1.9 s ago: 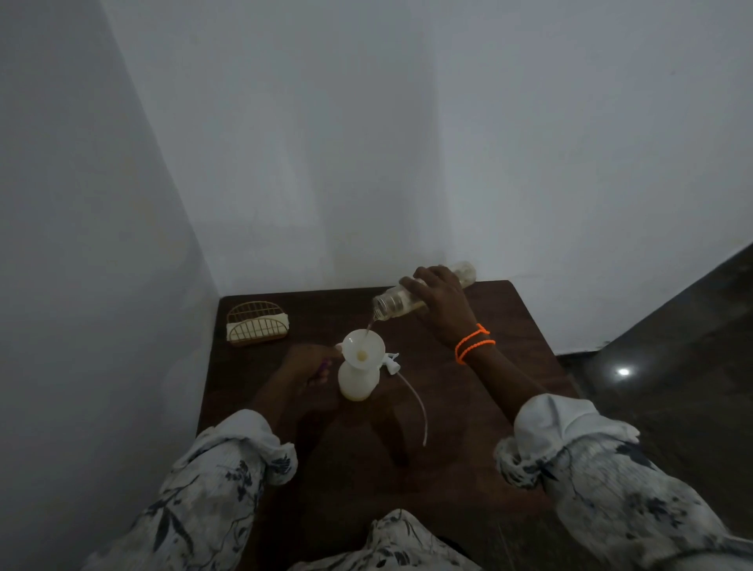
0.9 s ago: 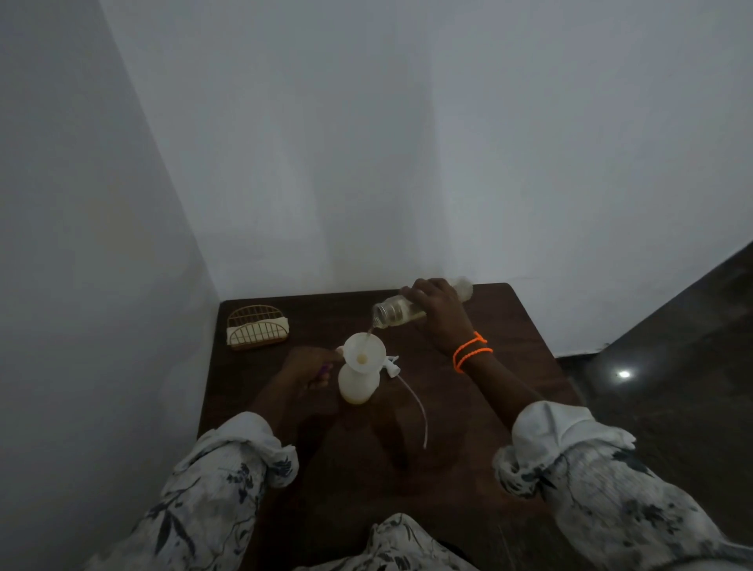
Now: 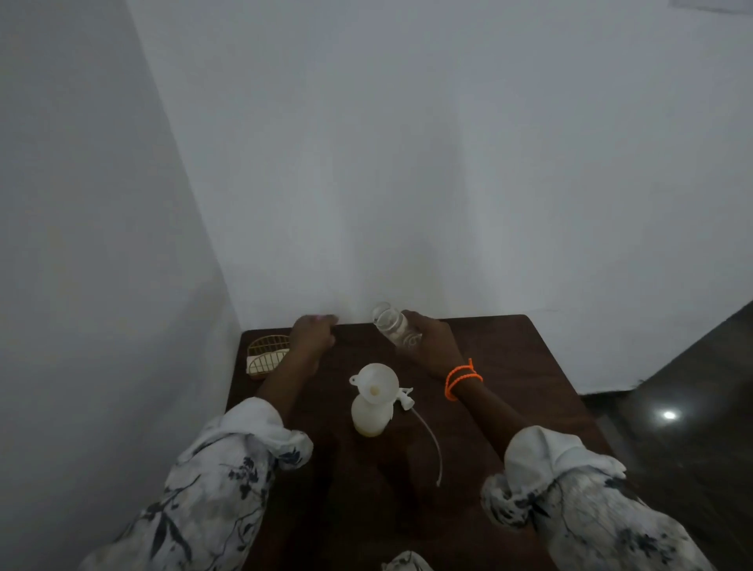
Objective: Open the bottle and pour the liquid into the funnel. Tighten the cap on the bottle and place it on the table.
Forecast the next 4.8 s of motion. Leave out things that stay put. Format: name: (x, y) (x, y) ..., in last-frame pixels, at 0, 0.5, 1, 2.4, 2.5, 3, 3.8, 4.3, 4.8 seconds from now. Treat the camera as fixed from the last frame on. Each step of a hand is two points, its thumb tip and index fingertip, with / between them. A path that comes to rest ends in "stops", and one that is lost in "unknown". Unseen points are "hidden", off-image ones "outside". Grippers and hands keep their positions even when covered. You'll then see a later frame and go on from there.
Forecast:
clear plastic bottle: (400, 331) (395, 318) (398, 312) (396, 309) stops
purple bottle cap: (357, 327) (368, 278) (375, 266) (378, 253) (379, 252) (386, 252) stops
left hand: (335, 315)/(327, 320) (388, 289)/(381, 265) (393, 278)/(384, 249) (393, 261)/(377, 243) (391, 261)/(374, 241) (385, 259)/(382, 237) (384, 258)/(384, 235) (399, 258)/(386, 236) (380, 264)/(380, 240)
right hand: (395, 348)/(400, 323) (385, 327)/(391, 298) (384, 318)/(389, 291) (380, 311)/(391, 294) (380, 310)/(389, 291) (383, 306)/(393, 291) (382, 303)/(392, 286) (383, 304)/(394, 288) (389, 305)/(396, 292)

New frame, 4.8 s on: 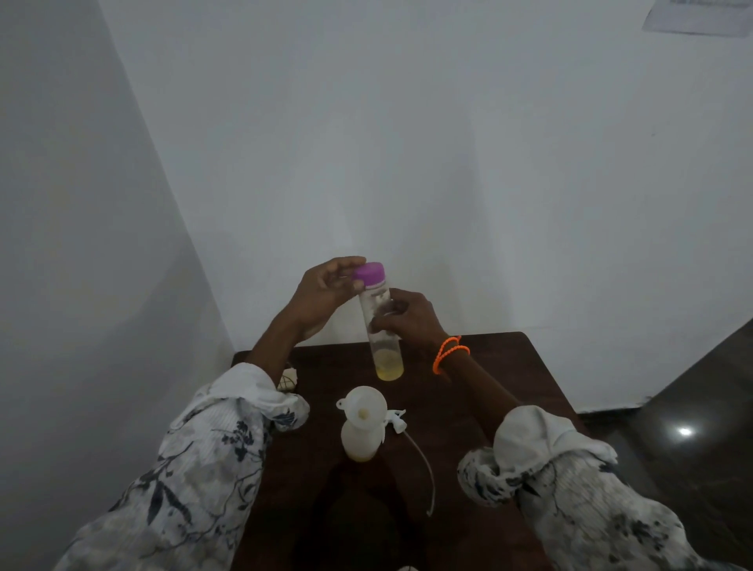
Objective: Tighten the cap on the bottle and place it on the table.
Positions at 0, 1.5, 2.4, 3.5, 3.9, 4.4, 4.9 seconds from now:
clear plastic bottle: (381, 328) (380, 318) (380, 320) (337, 336) (329, 338) stops
purple bottle cap: (371, 274) (376, 266) (376, 264) (336, 302) (327, 311) stops
left hand: (362, 288)/(363, 264) (368, 246)/(380, 260) (381, 269)/(369, 255) (328, 310)/(331, 293) (319, 316)/(322, 301) (310, 323)/(299, 304) (329, 354)/(329, 358)
right hand: (372, 329)/(379, 316) (371, 319)/(378, 302) (372, 316)/(376, 301) (331, 329)/(338, 310) (324, 331)/(330, 316) (332, 338)/(339, 319) (360, 352)/(363, 345)

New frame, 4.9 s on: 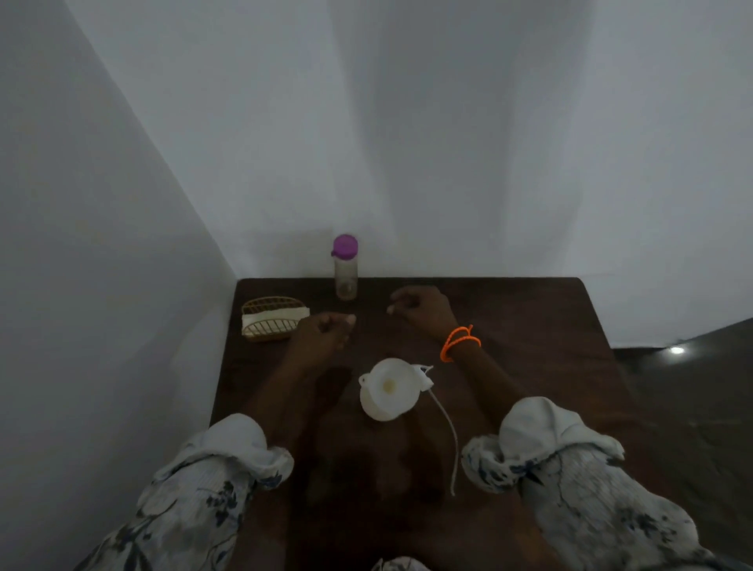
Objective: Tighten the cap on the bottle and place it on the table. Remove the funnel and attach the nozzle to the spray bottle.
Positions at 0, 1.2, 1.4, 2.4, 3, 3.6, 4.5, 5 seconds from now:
white funnel: (393, 385) (393, 388) (395, 384) (391, 299) (385, 297) stops
white spray nozzle with tube: (422, 376) (422, 376) (422, 376) (422, 376) (422, 376) (422, 376) (412, 375) (445, 309)
left hand: (353, 318)/(353, 321) (365, 386)/(365, 383) (366, 385)/(366, 383) (373, 308)/(373, 303) (382, 317)/(376, 315) (379, 319)/(377, 318) (403, 433)/(372, 372) (392, 424)/(364, 368)
right hand: (391, 313)/(395, 302) (422, 384)/(418, 381) (422, 377)/(418, 375) (410, 301)/(406, 298) (396, 293)/(395, 288) (405, 302)/(406, 294) (412, 388)/(425, 367) (442, 324)/(463, 313)

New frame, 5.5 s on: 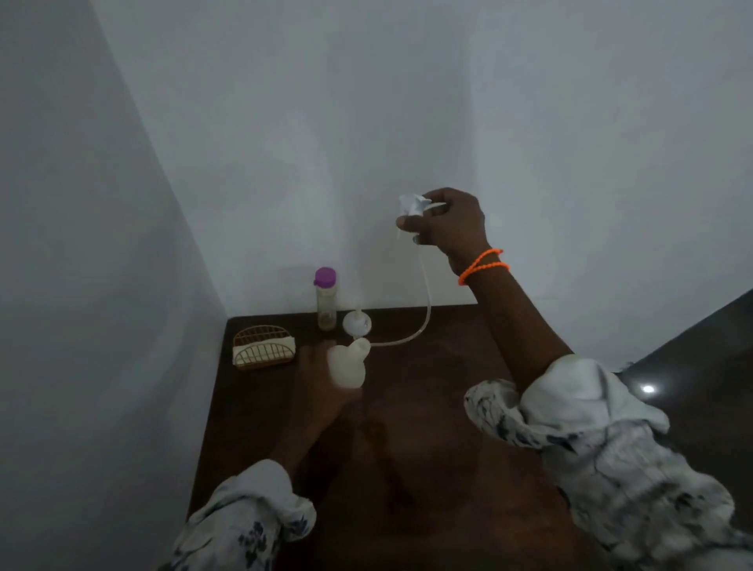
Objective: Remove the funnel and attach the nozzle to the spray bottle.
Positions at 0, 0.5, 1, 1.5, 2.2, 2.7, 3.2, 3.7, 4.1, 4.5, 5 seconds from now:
white spray bottle: (346, 367) (342, 361) (354, 368) (368, 340) (371, 347) (373, 348) (379, 354) (374, 354) stops
white spray nozzle with tube: (412, 208) (397, 201) (384, 205) (366, 205) (384, 282) (386, 290) (390, 298) (383, 297) stops
left hand: (365, 392)/(335, 343) (359, 390)/(329, 340) (371, 401)/(343, 349) (390, 366)/(353, 319) (396, 371)/(359, 324) (399, 374)/(360, 326) (405, 377)/(368, 322) (398, 378)/(361, 328) (397, 379)/(359, 331) stops
right hand: (399, 226)/(421, 209) (378, 221)/(400, 203) (372, 217)/(380, 212) (361, 228)/(367, 219) (383, 308)/(392, 292) (376, 318)/(393, 299) (369, 323)/(386, 311) (375, 328)/(385, 313) (372, 329)/(380, 315) (371, 331)/(382, 319) (368, 339)/(387, 325)

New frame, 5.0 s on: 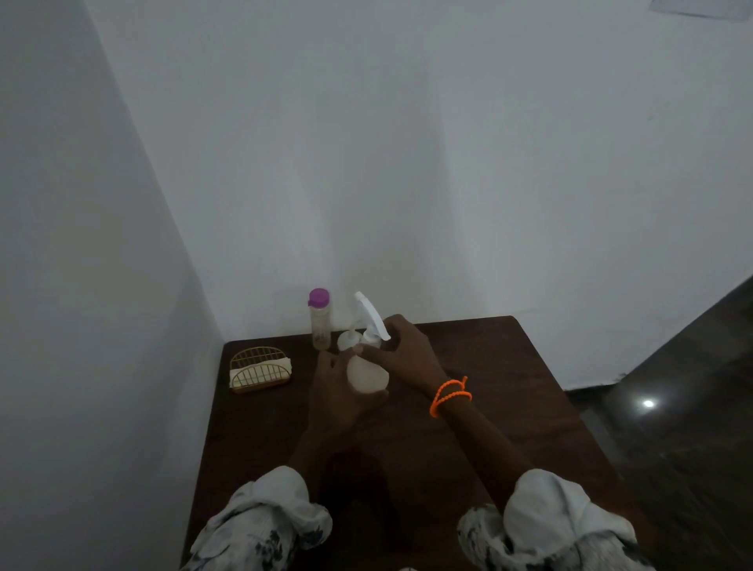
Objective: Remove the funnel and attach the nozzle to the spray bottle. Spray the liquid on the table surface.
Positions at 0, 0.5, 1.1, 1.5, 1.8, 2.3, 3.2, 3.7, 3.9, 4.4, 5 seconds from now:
white spray bottle: (367, 373) (368, 376) (370, 385) (368, 415) (371, 454) (373, 491) (362, 518) (359, 535) (359, 537) (360, 537) (387, 526)
white spray nozzle with tube: (372, 317) (375, 321) (374, 326) (377, 351) (372, 386) (378, 422) (350, 444) (335, 461) (337, 461) (342, 460) (392, 449)
left hand: (390, 393)/(355, 349) (391, 396)/(354, 351) (390, 408)/(357, 360) (393, 438)/(360, 385) (394, 472)/(365, 429) (394, 506)/(362, 470) (393, 525)/(345, 508) (385, 533)/(337, 521) (382, 540)/(337, 523) (386, 540)/(339, 523) (416, 536)/(370, 497)
right hand: (360, 351)/(377, 338) (364, 350)/(376, 341) (366, 354)/(369, 339) (362, 374)/(381, 374) (359, 407)/(384, 410) (362, 440)/(370, 454) (329, 454)/(351, 453) (309, 473)/(332, 483) (309, 475)/(329, 483) (315, 475)/(332, 480) (366, 449)/(378, 465)

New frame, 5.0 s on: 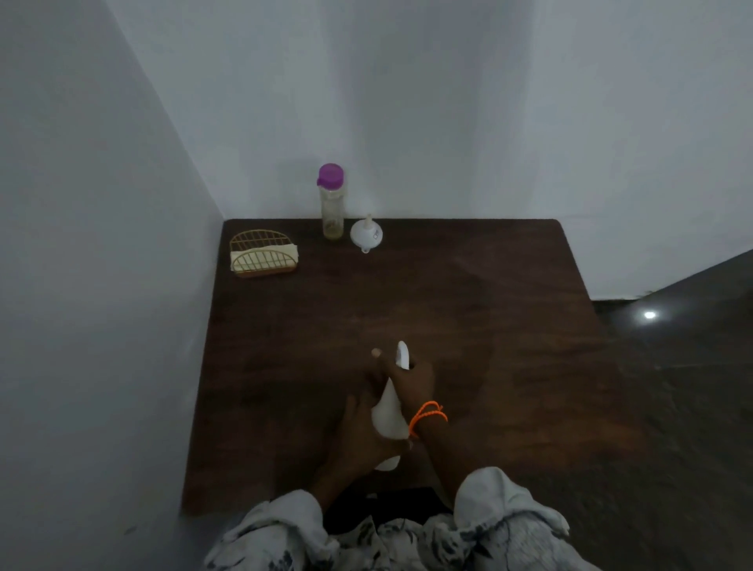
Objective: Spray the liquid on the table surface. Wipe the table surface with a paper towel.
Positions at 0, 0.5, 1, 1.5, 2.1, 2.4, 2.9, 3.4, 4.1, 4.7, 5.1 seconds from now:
white spray bottle: (389, 426) (414, 414) (404, 405) (379, 401) (386, 432) (392, 439) (396, 436) (398, 407) (402, 286) (414, 231) (416, 226)
white spray nozzle with tube: (402, 356) (426, 349) (401, 336) (363, 337) (377, 361) (387, 370) (392, 366) (394, 340) (402, 245) (423, 199) (423, 198)
left hand: (417, 440)/(374, 396) (441, 436)/(401, 388) (430, 424)/(390, 373) (406, 411)/(358, 366) (408, 444)/(363, 393) (413, 455)/(373, 405) (426, 452)/(382, 395) (425, 429)/(385, 374) (414, 305)/(392, 270) (426, 247)/(402, 226) (426, 243)/(408, 221)
right hand: (375, 354)/(386, 370) (396, 351)/(411, 362) (373, 343)/(389, 352) (338, 351)/(354, 350) (347, 370)/(365, 373) (358, 379)/(371, 383) (363, 375)/(378, 377) (367, 350)/(382, 351) (398, 269)/(406, 258) (416, 219)/(427, 206) (417, 217)/(429, 201)

